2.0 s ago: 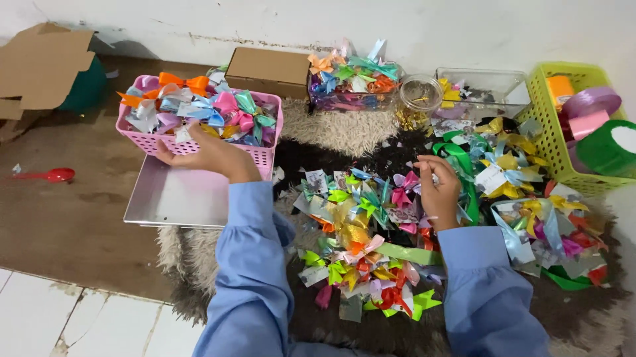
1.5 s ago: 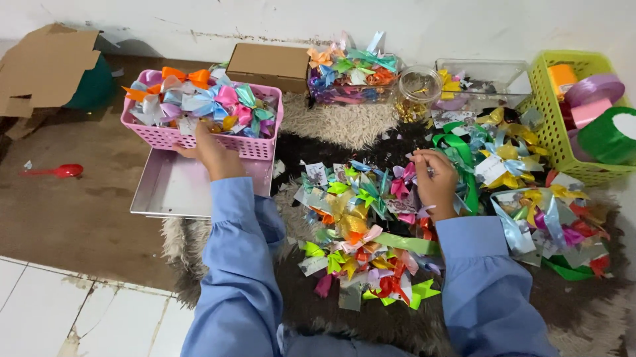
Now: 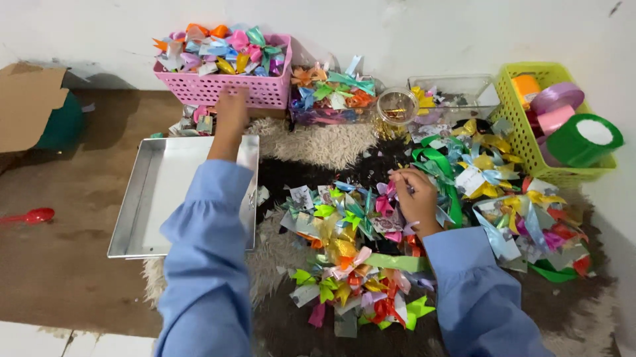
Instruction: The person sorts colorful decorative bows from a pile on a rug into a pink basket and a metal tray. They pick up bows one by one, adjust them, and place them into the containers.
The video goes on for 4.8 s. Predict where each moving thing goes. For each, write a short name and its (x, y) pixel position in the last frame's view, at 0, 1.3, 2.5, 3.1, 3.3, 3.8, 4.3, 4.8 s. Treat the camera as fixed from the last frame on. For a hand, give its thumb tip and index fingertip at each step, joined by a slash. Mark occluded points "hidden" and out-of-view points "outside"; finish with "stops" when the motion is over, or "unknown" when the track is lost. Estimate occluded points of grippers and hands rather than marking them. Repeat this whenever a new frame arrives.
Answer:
bunch of pink, peach and black bows: (196, 121) (211, 119) (240, 188) stops
bunch of orange and black bows: hidden hidden (215, 122) (198, 119) (194, 118) (196, 117) (230, 143) (234, 165)
left hand: (250, 90)/(219, 95) (243, 122)/(203, 113) (201, 119)/(193, 111) (232, 127)/(202, 115) (226, 124)/(216, 124) (223, 118)/(223, 121) (219, 129)/(219, 127) (221, 180)/(217, 165)

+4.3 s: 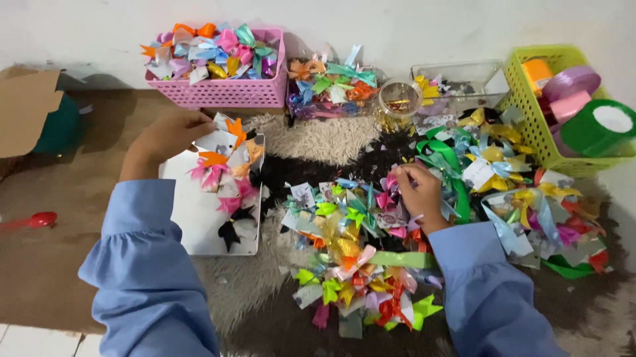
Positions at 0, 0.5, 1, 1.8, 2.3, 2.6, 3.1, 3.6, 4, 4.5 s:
bunch of orange and black bows: (223, 142) (229, 165) (204, 190) stops
bunch of assorted bows: (350, 212) (350, 212) (350, 212) (364, 181) (367, 175) (369, 170) (354, 169) (359, 217) stops
light green ribbon strip: (399, 260) (399, 260) (399, 260) (399, 175) (397, 142) (410, 169) (398, 204) (440, 190) (439, 148) (439, 148)
orange bow with round-print tag: hidden hidden hidden (337, 170) (339, 173) (328, 162) (322, 159) (331, 148) (382, 176) (397, 155)
left hand: (211, 127)/(212, 125) (216, 179)/(212, 164) (281, 201)/(276, 168) (338, 185)/(343, 165) (358, 183)/(357, 173) (348, 170)/(344, 161) (339, 164)/(336, 160) (338, 161)/(331, 146) (380, 205)/(375, 159) (358, 169)/(351, 147)
right hand: (399, 169)/(394, 173) (398, 171)/(394, 176) (391, 173)/(388, 173) (423, 159)/(398, 159) (383, 180)/(397, 164) (394, 165)/(400, 167) (377, 177)/(400, 146) (465, 142)/(502, 124) (367, 190)/(386, 156) (393, 171)/(407, 154)

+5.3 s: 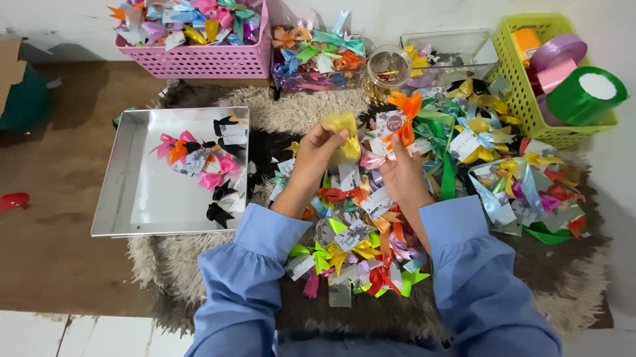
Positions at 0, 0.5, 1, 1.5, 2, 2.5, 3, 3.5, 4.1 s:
orange bow with round-print tag: (403, 115) (389, 117) (353, 138) (164, 123) (173, 145) stops
sheer gold ribbon bow: (342, 134) (349, 144) (348, 138) (346, 132) (356, 133) (383, 120) (373, 101) (360, 110) (369, 125)
gold bow with white tag: hidden hidden hidden hidden hidden (362, 130) (330, 119) (294, 107) (294, 107)
left hand: (349, 130)/(345, 132) (342, 130)/(312, 113) (361, 146)/(347, 118) (179, 116)/(112, 99) (294, 123)/(286, 99) (371, 125)/(367, 105) (364, 148)/(345, 79) (355, 128)/(341, 74) (382, 152)/(362, 83)
right hand: (401, 143)/(402, 140) (384, 145)/(392, 141) (358, 165)/(366, 147) (376, 144)/(372, 141) (371, 147)/(373, 141) (399, 114)/(398, 101) (408, 117)/(417, 100) (382, 131)/(381, 123) (389, 127)/(387, 113)

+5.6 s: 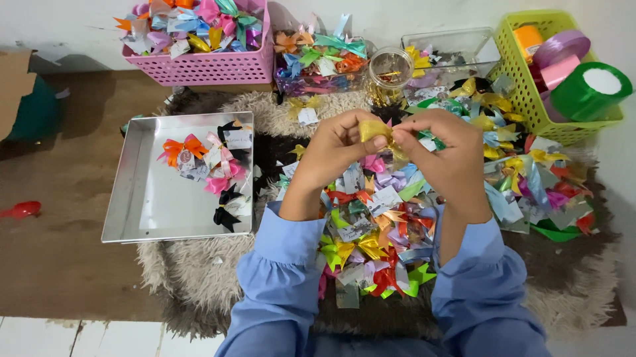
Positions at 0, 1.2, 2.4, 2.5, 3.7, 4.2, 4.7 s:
sheer gold ribbon bow: (380, 136) (382, 134) (375, 136) (378, 121) (460, 92) (457, 121) (415, 150)
pink bow with tag: (374, 163) (374, 163) (374, 163) (374, 163) (374, 163) (371, 167) (383, 134)
left hand: (387, 142)/(385, 128) (382, 131)/(385, 123) (347, 122)/(348, 150) (325, 98)/(329, 125) (359, 154)/(371, 150) (366, 174)/(366, 175) (374, 129)/(379, 129)
right hand: (394, 133)/(399, 127) (402, 117)/(392, 119) (398, 141)/(406, 142) (405, 154)/(412, 146) (516, 83)/(501, 94) (459, 93)/(462, 117) (408, 128)/(408, 100)

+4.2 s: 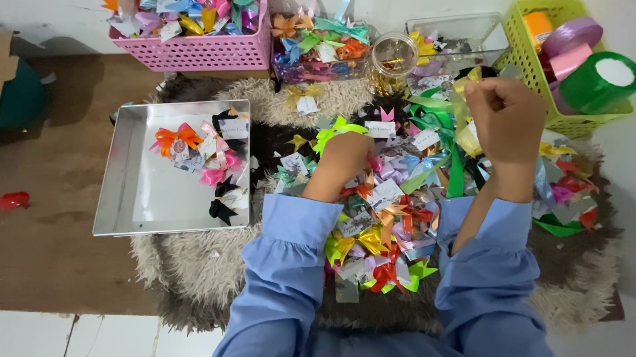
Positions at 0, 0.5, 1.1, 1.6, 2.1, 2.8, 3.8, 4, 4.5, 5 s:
sheer gold ribbon bow: (466, 114) (422, 143) stops
pink bow with tag: (374, 161) (390, 127) (390, 109) (348, 105) (183, 135) (189, 122) stops
small orange bow with tag: hidden hidden hidden (307, 210) (307, 210) (315, 159) (177, 159) stops
teal bow with tag: (291, 171) (291, 171) (291, 171) (291, 171) (291, 171) hidden (304, 174) (306, 164) (203, 153) (203, 153)
light blue bow with tag: hidden hidden hidden hidden (300, 193) (300, 193) (300, 193) (300, 193) (300, 193) (269, 172)
left hand: (368, 167)/(368, 168) (380, 121)/(385, 121) (385, 120)/(384, 105) (346, 111)/(344, 87) (185, 118)/(143, 102) (309, 166)/(307, 143) (283, 188)/(308, 166) (283, 169)/(300, 165) (263, 154)/(261, 138) (275, 166)/(279, 155)
right hand: (470, 84)/(473, 110) (416, 121)/(416, 91) (404, 108)/(405, 116) (409, 104)/(411, 104) (447, 93)/(434, 101) (455, 93)/(442, 100) (437, 100)/(424, 107) (439, 97)/(425, 108) (439, 99)/(427, 108) (443, 96)/(431, 107)

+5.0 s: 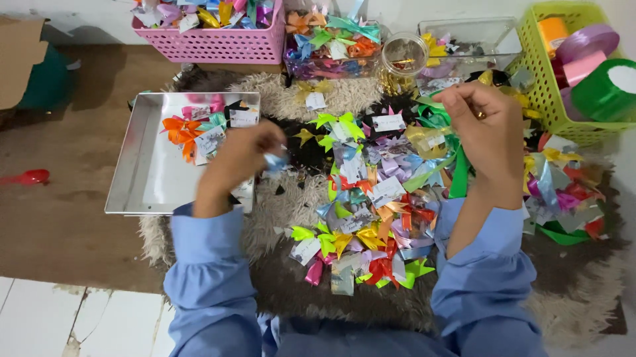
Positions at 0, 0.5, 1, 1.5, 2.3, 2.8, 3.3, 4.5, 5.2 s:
light blue bow with tag: (274, 162) (194, 172) stops
bunch of lime, blue and gold bows: (338, 130) (338, 130) (342, 129) (283, 103) (331, 117) (347, 126) (206, 100) (198, 108) (198, 108)
mint green bow: hidden hidden hidden (345, 137) (345, 137) (345, 137) (345, 137) (348, 137) (251, 76)
left hand: (280, 156)/(285, 145) (337, 173)/(351, 127) (330, 138)/(344, 113) (253, 95)/(262, 84) (299, 104)/(314, 87) (352, 144)/(346, 102) (219, 123)/(176, 74) (330, 150)/(351, 119) (261, 82)/(251, 82)
right hand: (445, 92)/(434, 104) (433, 97)/(427, 106) (433, 89)/(425, 104) (426, 89)/(419, 102) (354, 147)/(365, 160) (351, 145)/(358, 144) (390, 125)/(384, 119) (396, 112)/(393, 113) (390, 112)/(382, 113)

